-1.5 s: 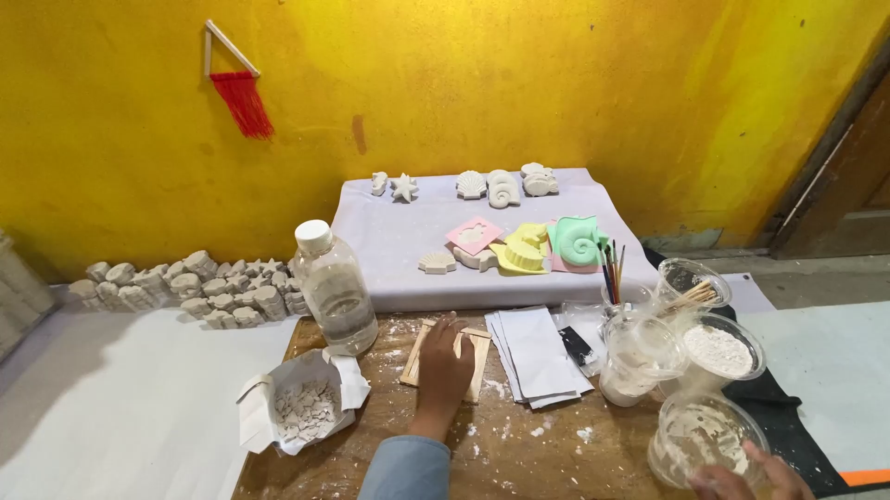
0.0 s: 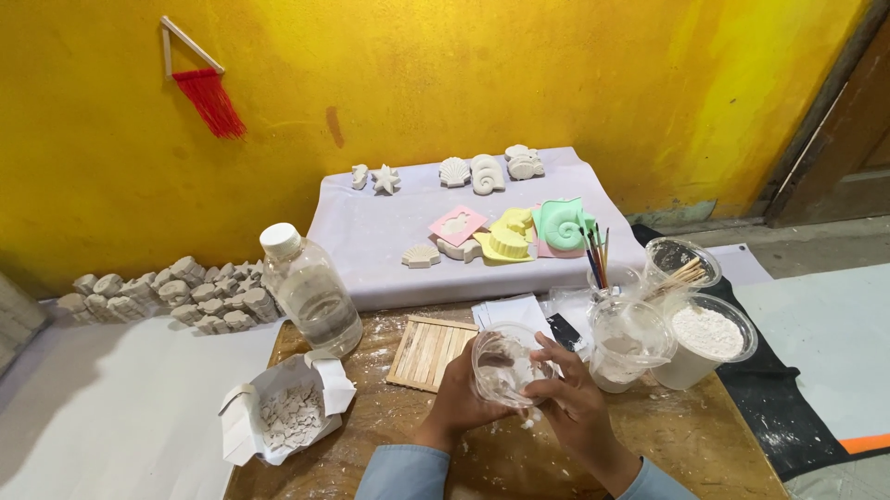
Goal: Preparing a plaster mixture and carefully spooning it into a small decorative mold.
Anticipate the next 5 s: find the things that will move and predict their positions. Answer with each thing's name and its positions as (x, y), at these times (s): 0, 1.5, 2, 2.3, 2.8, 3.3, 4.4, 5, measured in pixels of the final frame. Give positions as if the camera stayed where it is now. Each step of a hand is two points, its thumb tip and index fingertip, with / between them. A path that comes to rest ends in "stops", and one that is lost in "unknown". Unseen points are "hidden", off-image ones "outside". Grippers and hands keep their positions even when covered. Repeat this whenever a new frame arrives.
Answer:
clear plastic spoon: (521, 375) (633, 342) (637, 349) (660, 348) (674, 345) (680, 329) (628, 357) (640, 351)
left hand: (526, 412)/(506, 339) (513, 397)/(485, 325) (514, 396)/(484, 325) (514, 398)/(487, 327) (517, 400)/(493, 334) (509, 411)/(508, 340) (513, 422)/(516, 343) (511, 420)/(516, 344)
right hand: (524, 396)/(525, 402) (648, 349)/(650, 330) (656, 344)/(653, 340) (711, 328)/(695, 333) (752, 323)/(730, 335) (783, 318)/(764, 323) (649, 367)/(639, 343) (658, 341)/(658, 336)

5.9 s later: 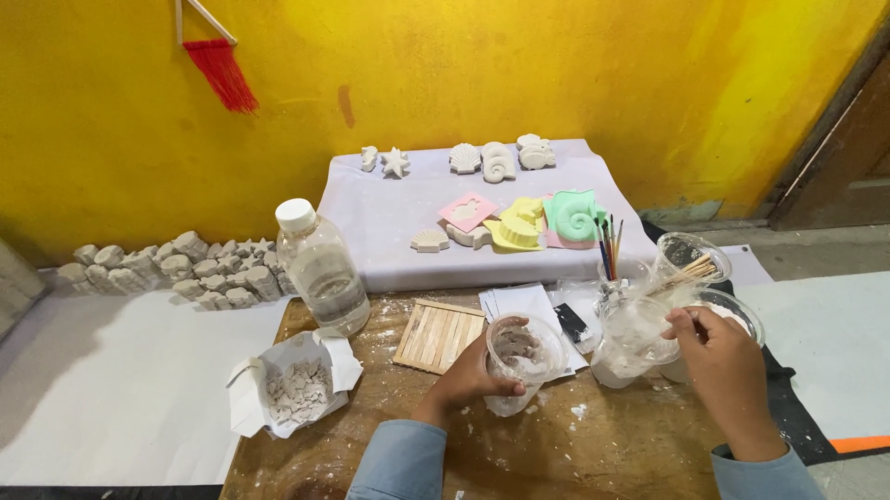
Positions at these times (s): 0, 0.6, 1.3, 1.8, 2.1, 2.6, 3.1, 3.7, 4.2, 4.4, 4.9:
clear plastic spoon: (654, 337) (678, 319) (615, 334) (672, 329) (647, 344) (648, 338) (649, 339) (672, 331) (680, 324) (679, 317) (590, 347)
right hand: (675, 316)/(671, 327) (748, 297)/(731, 305) (686, 307)/(671, 311) (742, 326)/(735, 331) (668, 340)/(659, 331) (664, 319)/(665, 322) (670, 320)/(668, 319) (733, 308)/(715, 315) (771, 311)/(751, 314) (773, 308)/(751, 309) (657, 358)/(652, 344)

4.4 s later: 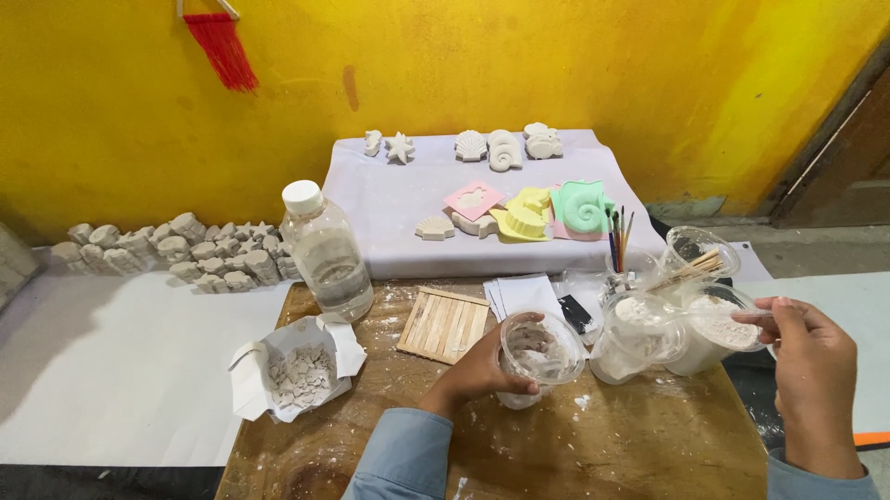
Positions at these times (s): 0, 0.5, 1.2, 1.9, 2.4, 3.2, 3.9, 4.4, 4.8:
clear plastic mixing cup: (537, 357) (537, 356) (537, 357) (536, 357) (533, 351) (490, 325) (511, 350) (507, 344) (515, 355)
clear plastic spoon: (687, 312) (599, 340) (661, 335) (692, 310) (700, 337) (496, 313) (523, 359) (515, 356) (524, 372)
left hand: (532, 397)/(540, 320) (533, 398)/(541, 322) (532, 396)/(538, 319) (529, 397)/(539, 319) (531, 393)/(533, 311) (494, 337)/(486, 286) (533, 358)/(490, 316) (527, 357)/(485, 309) (528, 383)/(498, 313)
right hand: (784, 305)/(762, 306) (668, 353)/(663, 338) (697, 315)/(689, 321) (790, 304)/(771, 308) (759, 343)/(759, 351) (633, 360)/(626, 322) (535, 376)/(536, 363) (534, 379)/(523, 357) (548, 382)/(540, 382)

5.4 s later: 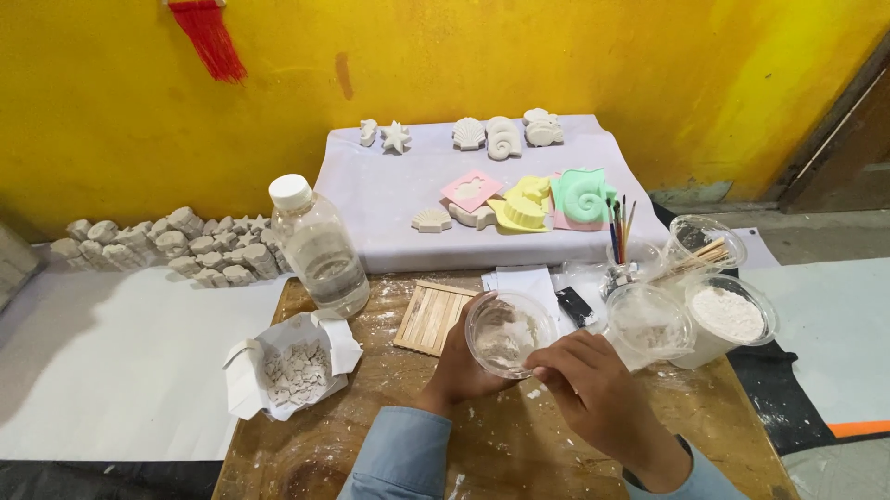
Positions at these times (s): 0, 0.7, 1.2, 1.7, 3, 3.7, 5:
clear plastic mixing cup: (509, 336) (487, 324) (506, 359) (506, 364) stops
clear plastic spoon: (519, 354) (505, 326) (530, 357) stops
clear plastic water bottle: (318, 250) (318, 250) (318, 250) (318, 250) (318, 250) (328, 253) outside
white bottle cap: (289, 190) (289, 190) (289, 190) (289, 190) (289, 190) (301, 197) outside
left hand: (525, 377)/(496, 298) (518, 358)/(474, 292) (531, 400)/(487, 320) (526, 428)/(464, 335) (431, 311)/(408, 270) (333, 196)/(301, 187) outside/(574, 481)
right hand: (533, 375)/(531, 368) (549, 363)/(553, 352) (559, 364)/(566, 336) (573, 378)/(574, 334) (592, 371)/(568, 332) (586, 369)/(570, 339) unknown

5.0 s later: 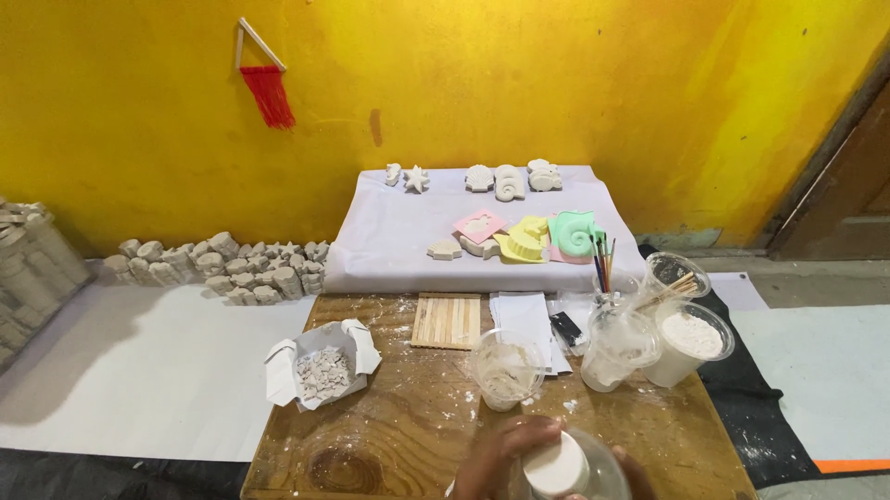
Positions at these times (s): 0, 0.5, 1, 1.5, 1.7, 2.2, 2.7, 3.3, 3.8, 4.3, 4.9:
clear plastic mixing cup: (508, 369) (508, 369) (508, 369) (518, 378) (528, 402) (523, 419) (522, 427) (521, 431) (524, 434) (523, 441) (468, 372)
clear plastic spoon: (524, 367) (524, 367) (524, 367) (528, 381) (543, 426) (534, 445) (535, 453) (536, 461) (539, 465) (538, 473) hidden
clear plastic water bottle: (574, 475) (620, 479) (645, 441) (637, 432) (639, 426) (666, 432) (677, 432) (676, 432) (672, 429) (614, 425) (606, 384)
white bottle cap: (555, 464) (427, 403) (423, 387) (421, 376) stops
left hand: (572, 492)/(555, 439) (453, 383)/(460, 384) (436, 355)/(427, 340) (529, 423)/(504, 343) (531, 434)/(512, 361) (523, 452)/(514, 378) (523, 458)/(514, 380) (526, 461)/(520, 388) (524, 467)/(512, 383) (522, 471)/(517, 390) (488, 381)/(451, 340)

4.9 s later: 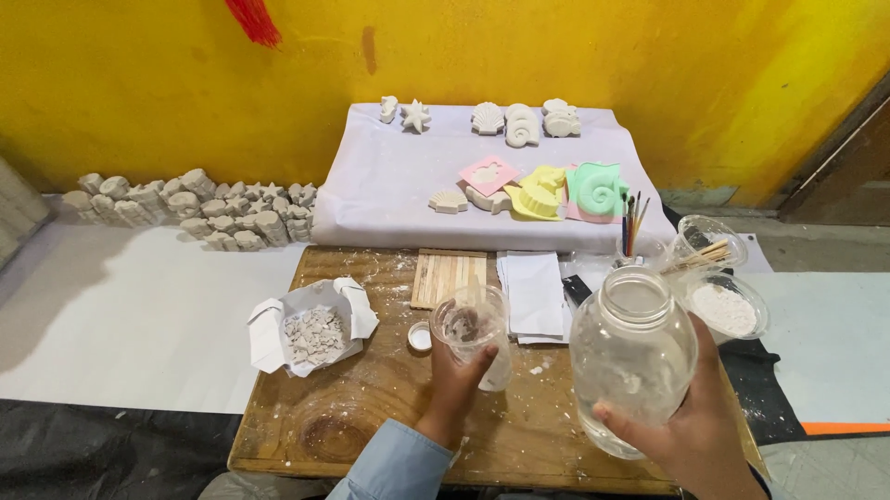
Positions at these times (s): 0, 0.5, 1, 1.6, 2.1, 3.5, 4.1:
clear plastic mixing cup: (473, 333) (519, 396) (507, 400) (500, 399) (494, 382) (510, 317) (512, 318)
clear plastic water bottle: (633, 358) (679, 385) (623, 255) (382, 219) stops
left hand: (500, 349)/(457, 300) (531, 423)/(497, 350) (506, 388)/(511, 355) (484, 368)/(486, 340) (508, 377)/(480, 331) (528, 339)/(505, 275) (528, 348)/(510, 281)
right hand: (600, 417)/(664, 311) (648, 445)/(724, 337) (562, 308)/(645, 226) (360, 248)/(400, 179) (420, 212)/(435, 173) (526, 323)/(527, 321) (526, 328)/(527, 323)

